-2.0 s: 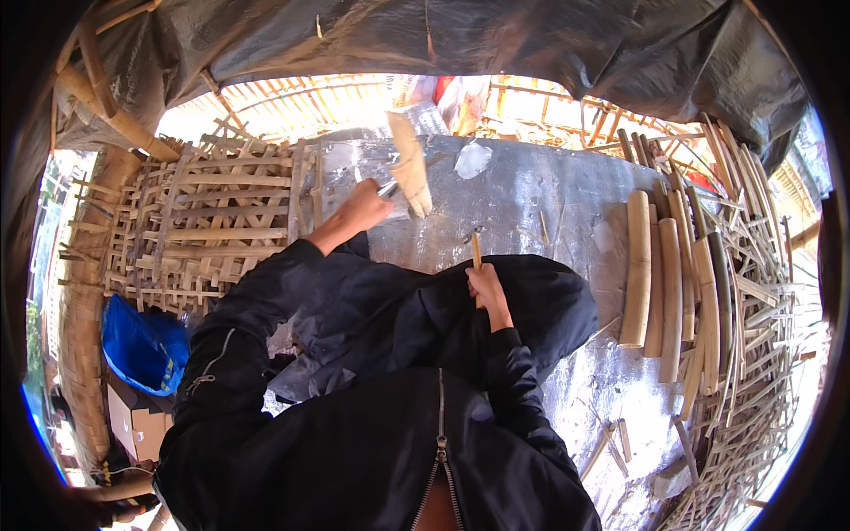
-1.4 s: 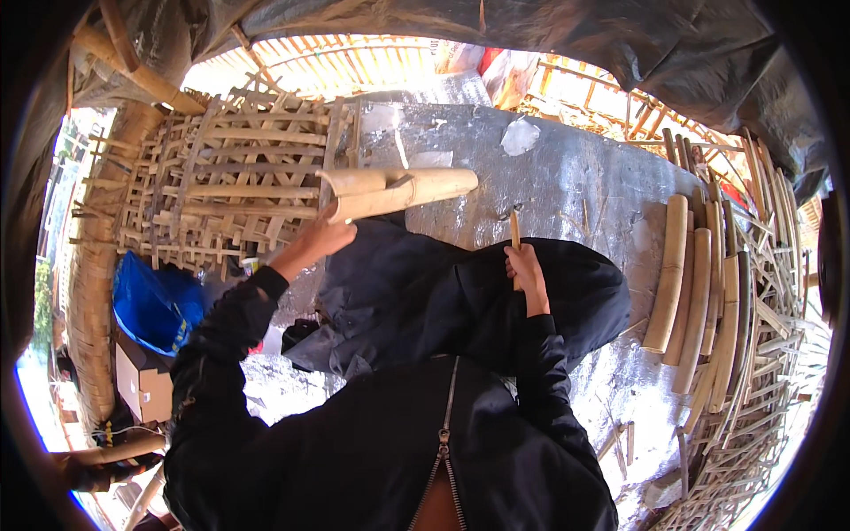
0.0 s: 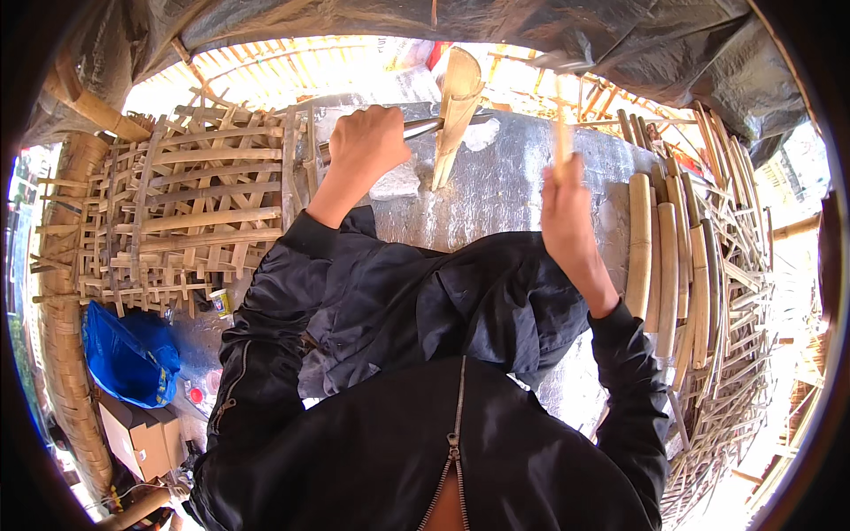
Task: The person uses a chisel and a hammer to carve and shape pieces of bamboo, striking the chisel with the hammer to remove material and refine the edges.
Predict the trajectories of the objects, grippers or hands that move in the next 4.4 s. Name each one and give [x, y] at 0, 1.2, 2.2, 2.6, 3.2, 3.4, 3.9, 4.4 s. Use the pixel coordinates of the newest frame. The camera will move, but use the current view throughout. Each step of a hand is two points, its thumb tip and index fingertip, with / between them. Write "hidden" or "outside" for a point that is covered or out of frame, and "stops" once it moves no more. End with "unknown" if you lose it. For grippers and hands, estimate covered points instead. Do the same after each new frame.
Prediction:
partly split bamboo piece: [454, 117] [489, 127] [498, 127] [487, 119] [491, 119] [497, 119] [490, 117] [490, 117]
steel-handled blade (chisel): [409, 130] [444, 140] [452, 130] stops
wooden-handled hammer: [563, 133] [567, 158] [600, 155] [565, 170] [638, 143] [555, 164] [545, 164] [545, 162]
left hand: [389, 143]/[385, 135] [420, 148]/[416, 139] [428, 137]/[426, 129] [418, 127]/[414, 119] [423, 129]/[418, 122] stops
right hand: [548, 169]/[559, 174] [571, 200]/[582, 205] [589, 199]/[598, 209] [561, 210]/[573, 210] [606, 177]/[616, 187] [551, 200]/[563, 197] [543, 206]/[552, 206] [545, 197]/[555, 200]

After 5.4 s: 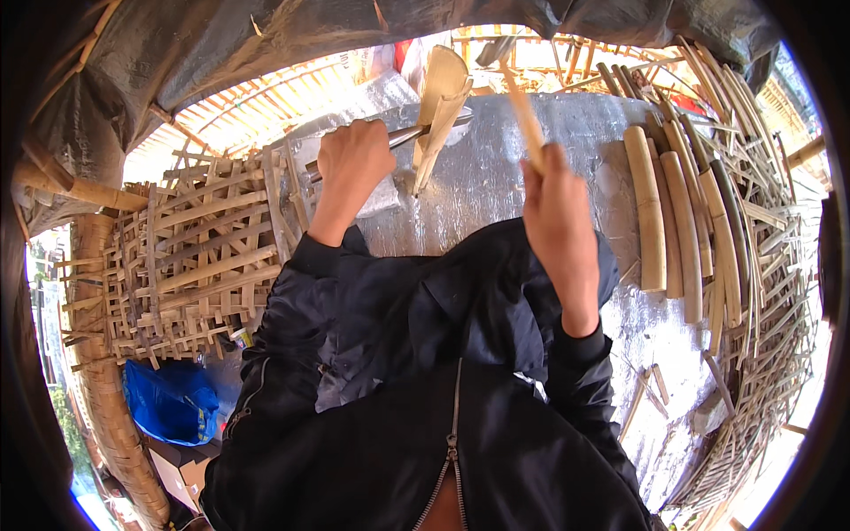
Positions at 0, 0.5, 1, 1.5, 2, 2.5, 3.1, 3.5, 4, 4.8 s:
partly split bamboo piece: [440, 115] [430, 113] [423, 110] [422, 109] [421, 111] [385, 130] [525, 157] [526, 103] [461, 10] [430, 36]
steel-handled blade (chisel): [397, 138] [392, 138] [388, 132] [389, 129] [392, 131] [375, 183] [524, 204] [553, 139] [500, 48] [517, 5]
wooden-handled hammer: [526, 119] [542, 94] [546, 81] [532, 94] [522, 116] [491, 200] [484, 205] stops
left hand: [373, 152]/[368, 149] [368, 148]/[362, 147] [364, 144]/[359, 143] [368, 143]/[363, 141] [372, 148]/[365, 145] [388, 197]/[380, 197] [485, 231]/[486, 236] [422, 290]/[426, 301] [410, 274]/[416, 286] [407, 273]/[412, 284]
right hand: [529, 164]/[545, 168] [534, 146]/[549, 145] [528, 133]/[552, 131] [527, 138]/[542, 146] [516, 156]/[528, 156] [501, 201]/[509, 196] [506, 243]/[504, 228] [540, 166]/[556, 179] [491, 82]/[522, 82] [506, 28]/[538, 31]

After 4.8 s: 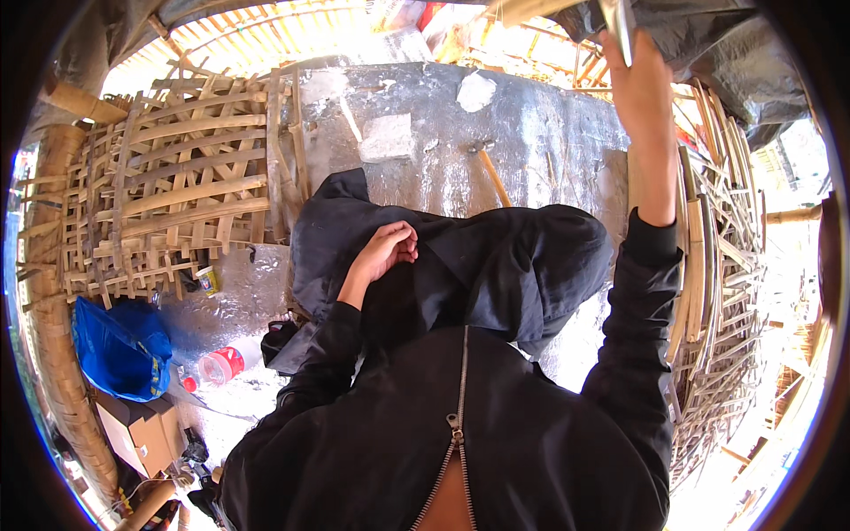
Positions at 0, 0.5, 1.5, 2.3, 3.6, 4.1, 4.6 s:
partly split bamboo piece: [531, 8] [490, 63] [487, 35] [478, 64] [500, 72] [508, 71] [488, 71]
steel-handled blade (chisel): [622, 20] [508, 87] [524, 37] [495, 89] [509, 104] [523, 104] [488, 113]
left hand: [410, 228]/[413, 239] [411, 227]/[413, 238] [412, 227]/[413, 238] [429, 154]/[420, 153] outside outside outside
right hand: [608, 34]/[626, 46] [507, 111]/[522, 110] [518, 59]/[538, 65] [494, 116]/[514, 110] [514, 137]/[515, 124] [523, 140]/[520, 130] [472, 137]/[482, 136]

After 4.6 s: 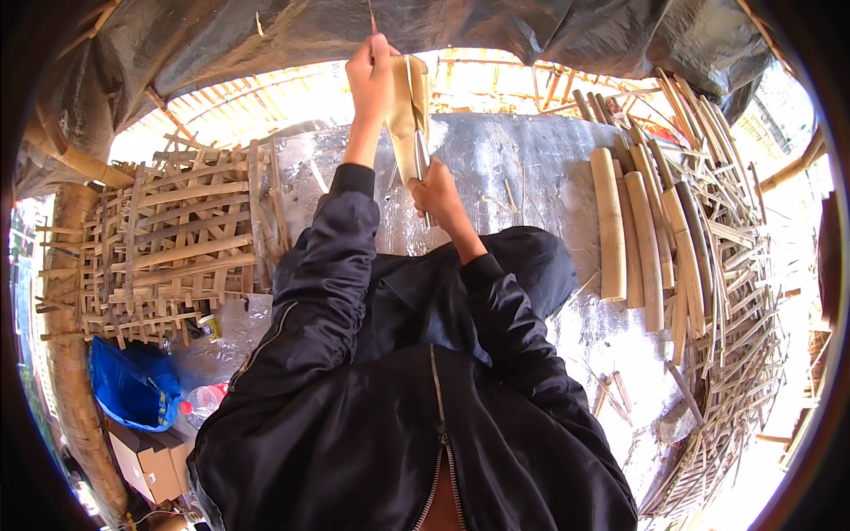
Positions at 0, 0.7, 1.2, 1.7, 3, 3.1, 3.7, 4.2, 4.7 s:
partly split bamboo piece: [405, 117] [373, 128] [377, 123] [411, 113] [422, 118] [423, 118] [426, 123] [409, 116] [412, 115]
steel-handled blade (chisel): [422, 154] [363, 151] [346, 132] [383, 124] [393, 139] [393, 139] [394, 144] [379, 136] [383, 135]
wooden-handled hammer: [444, 220] [447, 208] [442, 212] [474, 123] [479, 141] [476, 137] [480, 141] [478, 241] [483, 131]
left hand: [386, 39]/[390, 50] [373, 173]/[365, 178] [340, 152]/[329, 151] [356, 145]/[349, 136] [365, 156]/[363, 148] [366, 157]/[364, 148] [366, 161]/[364, 150] [358, 153]/[355, 146] [359, 156]/[356, 149]
right hand: [411, 180]/[422, 176] [444, 218]/[449, 205] [449, 230]/[451, 230] [474, 151]/[473, 169] [497, 175]/[510, 169] [493, 172]/[506, 171] [495, 169]/[514, 171] [500, 219]/[503, 207] [497, 161]/[499, 185]

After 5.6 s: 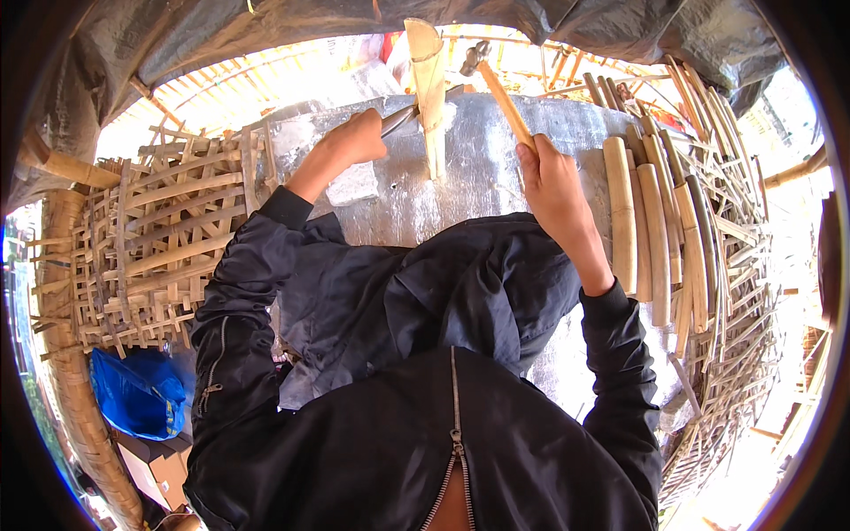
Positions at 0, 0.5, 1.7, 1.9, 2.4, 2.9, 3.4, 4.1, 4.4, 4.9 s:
partly split bamboo piece: [430, 96] [427, 98] [419, 98] [429, 96] [422, 97] [421, 95] [421, 95] [412, 97] [424, 96] [431, 95]
wooden-handled hammer: [509, 112] [542, 60] [568, 56] [518, 129] [542, 68] [572, 35] [593, 49] [498, 83] [494, 124] [490, 124]
left hand: [373, 146]/[369, 134] [371, 148]/[365, 136] [359, 143]/[355, 134] [365, 141]/[361, 132] [359, 141]/[357, 131] [362, 137]/[360, 129] [360, 135]/[359, 127] [363, 142]/[358, 136] [368, 143]/[364, 137] [375, 144]/[373, 134]
right hand: [520, 148]/[532, 158] [546, 107]/[558, 118] [557, 94]/[573, 114] [518, 134]/[533, 141] [523, 108]/[538, 123] [546, 81]/[560, 94] [583, 81]/[596, 101] [516, 115]/[531, 127] [506, 143]/[520, 149] [505, 157]/[516, 160]

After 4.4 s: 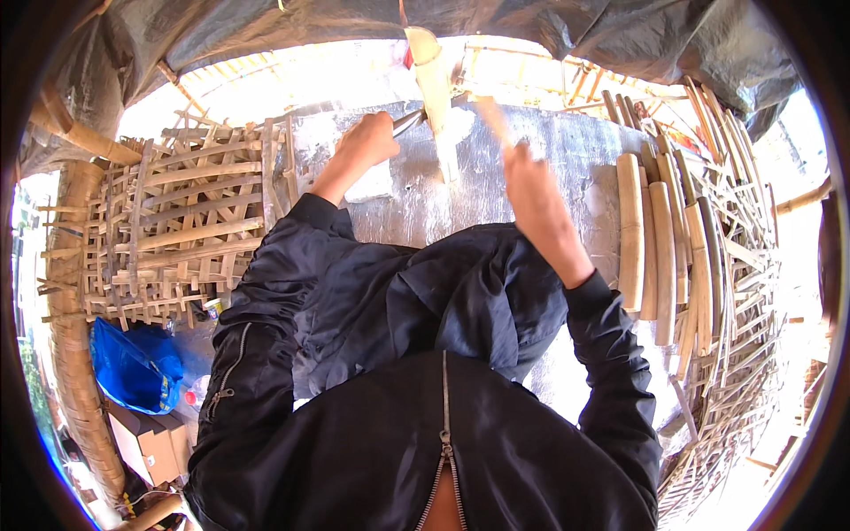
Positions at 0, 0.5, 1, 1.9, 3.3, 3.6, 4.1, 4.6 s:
partly split bamboo piece: [436, 101] [443, 100] [442, 103] [432, 94] [421, 96] [420, 98] [465, 100] [444, 93]
steel-handled blade (chisel): [406, 122] [412, 124] [410, 129] [404, 119] [396, 115] [397, 118] [434, 131] [417, 119]
wooden-handled hammer: [499, 129] [496, 128] [487, 128] [509, 125] [543, 65] [505, 143] [530, 140] [514, 118]
left hand: [380, 143]/[376, 138] [386, 144]/[385, 135] [389, 148]/[386, 138] [379, 139]/[375, 132] [375, 135]/[371, 128] [377, 134]/[374, 128] [404, 146]/[401, 140] [396, 139]/[391, 133]
right hand: [511, 147]/[524, 154] [509, 161]/[520, 164] [504, 155]/[517, 160] [520, 148]/[532, 153] [533, 118]/[547, 128] [519, 164]/[533, 168] [540, 176]/[551, 185] [526, 148]/[538, 160]

